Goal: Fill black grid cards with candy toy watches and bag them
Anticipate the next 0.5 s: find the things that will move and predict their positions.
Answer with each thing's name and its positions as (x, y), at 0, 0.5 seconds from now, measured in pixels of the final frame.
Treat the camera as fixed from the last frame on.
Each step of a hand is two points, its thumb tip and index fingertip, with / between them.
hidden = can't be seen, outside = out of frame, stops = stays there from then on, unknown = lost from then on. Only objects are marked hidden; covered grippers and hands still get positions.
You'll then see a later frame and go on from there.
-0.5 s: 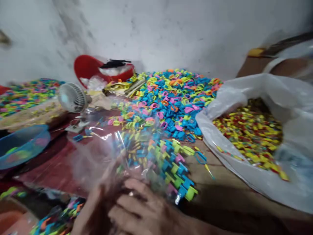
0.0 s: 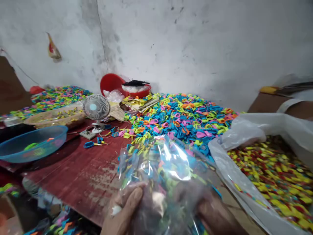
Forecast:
clear plastic bag: (164, 183) (156, 182)
left hand: (138, 189)/(142, 187) (109, 174)/(107, 181)
right hand: (187, 188)/(176, 179) (195, 158)/(185, 161)

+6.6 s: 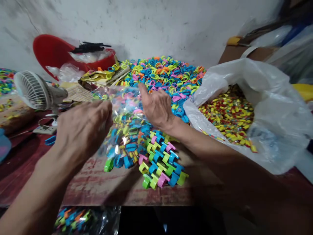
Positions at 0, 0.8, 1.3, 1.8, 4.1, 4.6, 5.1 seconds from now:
card filled with colorful toy watches: (161, 161) (161, 161) (161, 161) (162, 161) hidden outside (176, 234)
clear plastic bag: (125, 121) (149, 115) (150, 122) (148, 129) hidden (169, 207) (170, 210)
left hand: (108, 116)/(103, 119) (133, 119)/(135, 121) (140, 132)/(139, 133) (138, 149)/(142, 145) unknown
right hand: (146, 95)/(140, 86) (172, 113)/(173, 121) (174, 135)/(173, 137) (169, 144)/(168, 144) unknown

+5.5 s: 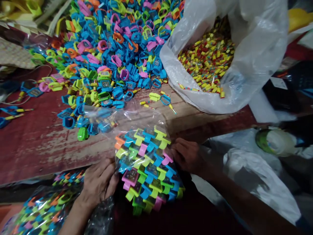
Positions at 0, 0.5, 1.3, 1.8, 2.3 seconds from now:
card filled with colorful toy watches: (147, 170) (147, 169) (129, 177) (111, 118) (133, 128)
clear plastic bag: (144, 158) (144, 161) (142, 198) (116, 121) (135, 140)
left hand: (113, 170)/(119, 171) (117, 194)/(124, 193) (59, 150)/(47, 177) unknown
right hand: (173, 150)/(173, 154) (179, 169)/(181, 175) (192, 119)/(214, 137) (171, 36)/(186, 71) (156, 153)/(155, 159)

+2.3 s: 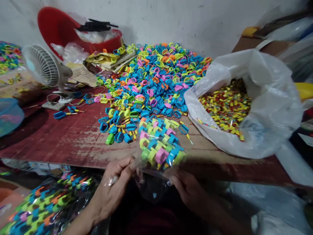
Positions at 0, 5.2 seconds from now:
black plastic grid card: (304, 145) outside
right hand: (174, 173)/(170, 180) outside

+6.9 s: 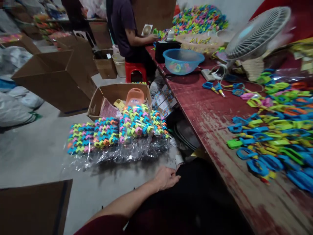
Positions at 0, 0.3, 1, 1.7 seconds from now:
left hand: (181, 176)/(174, 179) (237, 207)/(233, 194) outside/(305, 231) outside

